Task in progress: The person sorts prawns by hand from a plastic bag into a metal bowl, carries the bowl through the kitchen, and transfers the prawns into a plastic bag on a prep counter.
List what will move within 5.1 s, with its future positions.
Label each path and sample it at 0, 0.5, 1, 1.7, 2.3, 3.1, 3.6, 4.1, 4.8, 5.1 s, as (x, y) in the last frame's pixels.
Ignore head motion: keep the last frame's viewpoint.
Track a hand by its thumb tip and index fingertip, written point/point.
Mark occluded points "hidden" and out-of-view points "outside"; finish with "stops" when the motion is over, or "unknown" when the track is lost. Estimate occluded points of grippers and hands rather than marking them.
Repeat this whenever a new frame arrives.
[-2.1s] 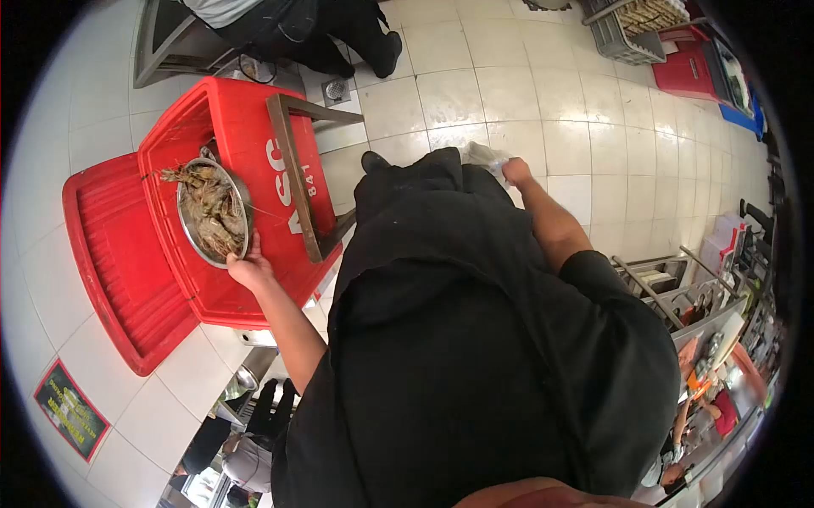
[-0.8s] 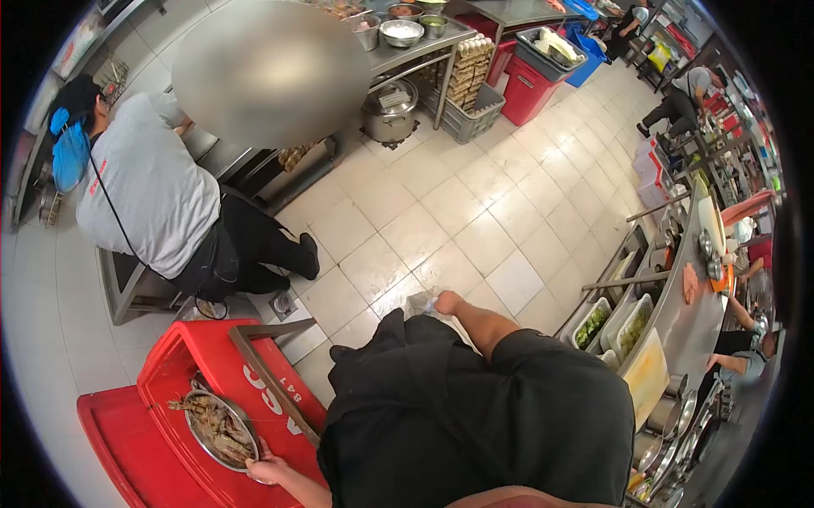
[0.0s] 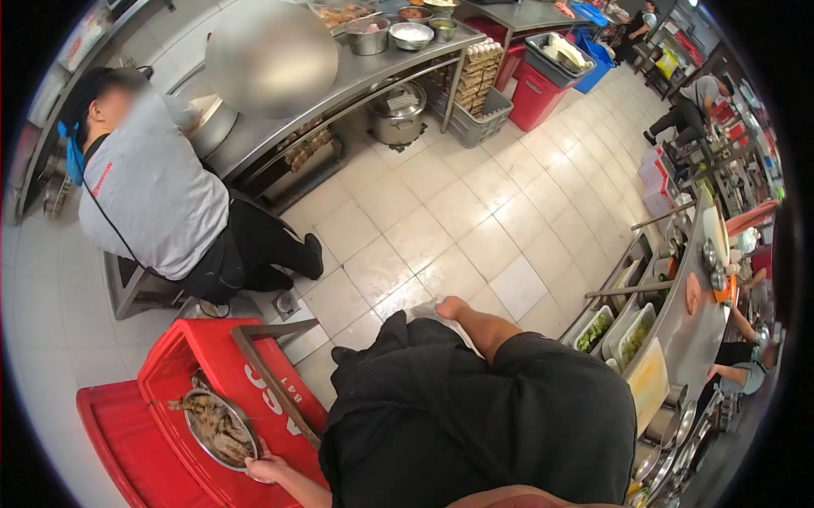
round metal bowl of prawns: (221, 431) (223, 431) (218, 386) (414, 300) (612, 328) (659, 363) stops
clear plastic bag: (426, 311) (427, 309) (456, 311) (677, 440) (659, 432) (665, 419) (645, 416) (644, 418) (657, 412) (656, 408)
left hand: (248, 455)/(244, 452) (248, 455)/(236, 448) (235, 427)/(239, 419) (378, 335)/(383, 325) (593, 329)/(596, 320) (664, 343)/(666, 344) (666, 369)/(676, 362) (672, 380)/(672, 382) (669, 375)/(667, 382) (667, 372)/(668, 378)
right hand: (439, 308)/(446, 306) (437, 305)/(444, 307) (473, 304)/(475, 314) (722, 460)/(713, 460) (678, 451)/(684, 452) (659, 420)/(660, 431) (641, 390)/(646, 384) (622, 455)/(619, 460) (649, 416)/(651, 415) (644, 401)/(644, 402)

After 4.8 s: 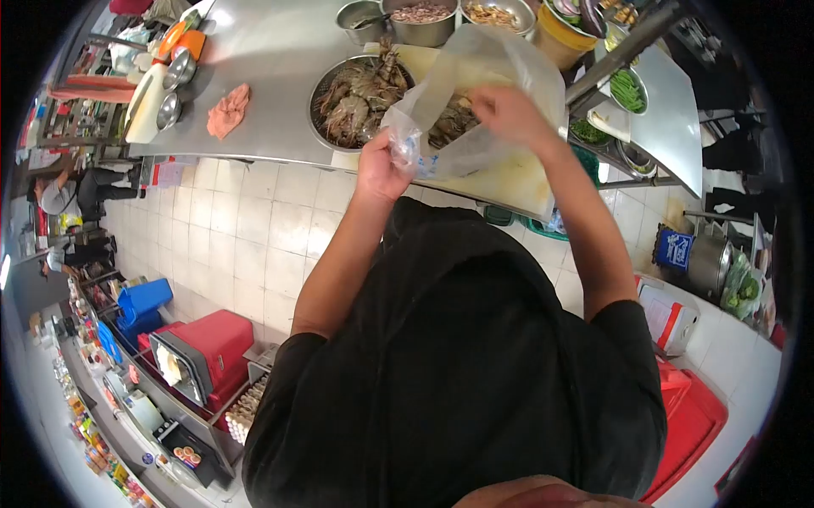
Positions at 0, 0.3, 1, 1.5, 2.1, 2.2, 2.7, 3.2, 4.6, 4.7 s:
clear plastic bag: (471, 108) (466, 116) (450, 122) (451, 118) (441, 121) (441, 122) (436, 129) (424, 138) (445, 129) (446, 130)
raw prawn: hidden hidden hidden hidden hidden hidden (444, 103) (335, 79) hidden hidden
left hand: (393, 129)/(406, 120) (390, 134)/(396, 118) (366, 140)/(370, 124) (370, 126)/(374, 110) (368, 146)/(371, 134) (369, 147)/(373, 135) (364, 153)/(368, 139) (369, 165)/(374, 154) (361, 129)/(370, 116) (363, 134)/(370, 121)
right hand: (482, 113)/(473, 100) (454, 124)/(452, 116) (453, 101)/(453, 100) (463, 96)/(472, 95) (437, 109)/(440, 99) (435, 112)/(439, 102) (431, 120)/(432, 97) (335, 94)/(346, 72) (452, 126)/(448, 120) (452, 131)/(446, 120)

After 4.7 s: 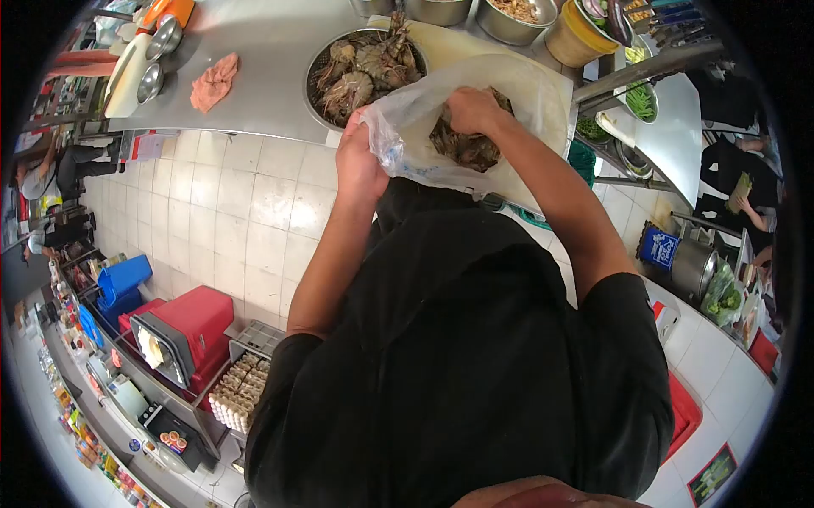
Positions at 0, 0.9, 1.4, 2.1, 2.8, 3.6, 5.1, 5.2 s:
clear plastic bag: (464, 123) (460, 133) (433, 150) (453, 131) (449, 136) (445, 144) (444, 130) (442, 127)
raw prawn: hidden (488, 83) (352, 58) (342, 58) (342, 58) (342, 58) hidden hidden
raw prawn: hidden hidden hidden hidden (456, 136) (399, 56) hidden hidden
left hand: (371, 118)/(381, 104) (376, 111)/(388, 101) (372, 139)/(381, 133) (367, 119)/(379, 109) (358, 123)/(370, 118) (364, 133)/(372, 126) (349, 116)/(363, 107) (349, 114)/(361, 103)
right hand: (461, 118)/(455, 106) (501, 84)/(492, 56) (355, 53)/(356, 39) (477, 142)/(467, 127) (468, 148)/(470, 134) (399, 65)/(406, 48) (486, 122)/(476, 106) (490, 112)/(475, 95)

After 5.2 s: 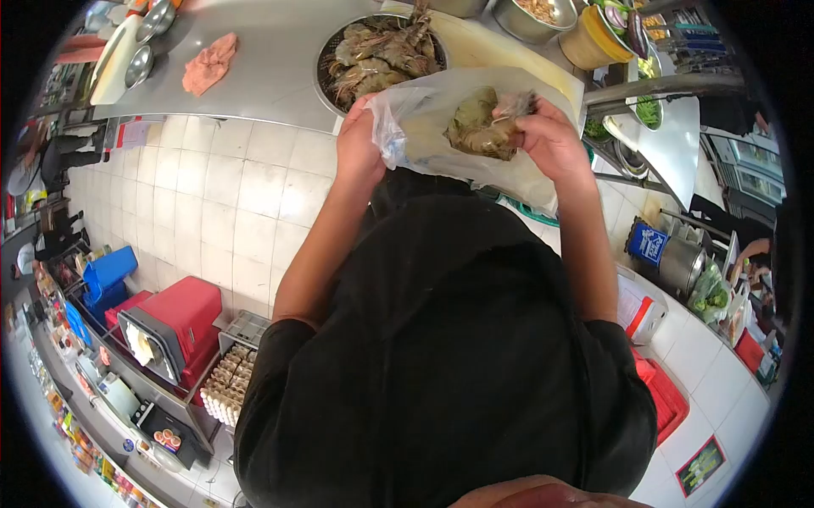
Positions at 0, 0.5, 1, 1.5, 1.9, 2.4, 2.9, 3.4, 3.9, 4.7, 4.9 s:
clear plastic bag: (471, 126) (472, 139) (458, 135) (473, 131) (473, 125) (497, 129) (514, 140) (519, 125) (500, 134) (489, 132) (490, 147)
raw prawn: (506, 117) outside hidden hidden hidden hidden hidden hidden hidden hidden hidden
dark prawn piece: hidden hidden hidden hidden (447, 115) (657, 166) hidden hidden hidden hidden hidden
raw prawn: hidden hidden hidden hidden hidden hidden hidden hidden hidden (548, 145) (508, 82)
left hand: (372, 104)/(386, 93) (403, 124)/(413, 114) (369, 122)/(379, 113) (382, 113)/(395, 100) (373, 107)/(387, 93) (389, 97)/(401, 89) (431, 94)/(447, 85) (433, 92)/(447, 77) (419, 109)/(433, 95) (406, 101)/(420, 90) (411, 119)/(423, 112)
right hand: (524, 116)/(507, 96) outside (462, 71)/(461, 61) (480, 140)/(476, 131) (438, 125)/(448, 113) (667, 152)/(667, 135) (619, 185)/(630, 195) (559, 107)/(558, 99) (503, 138)/(498, 130) (537, 133)/(527, 111) (503, 74)/(496, 47)

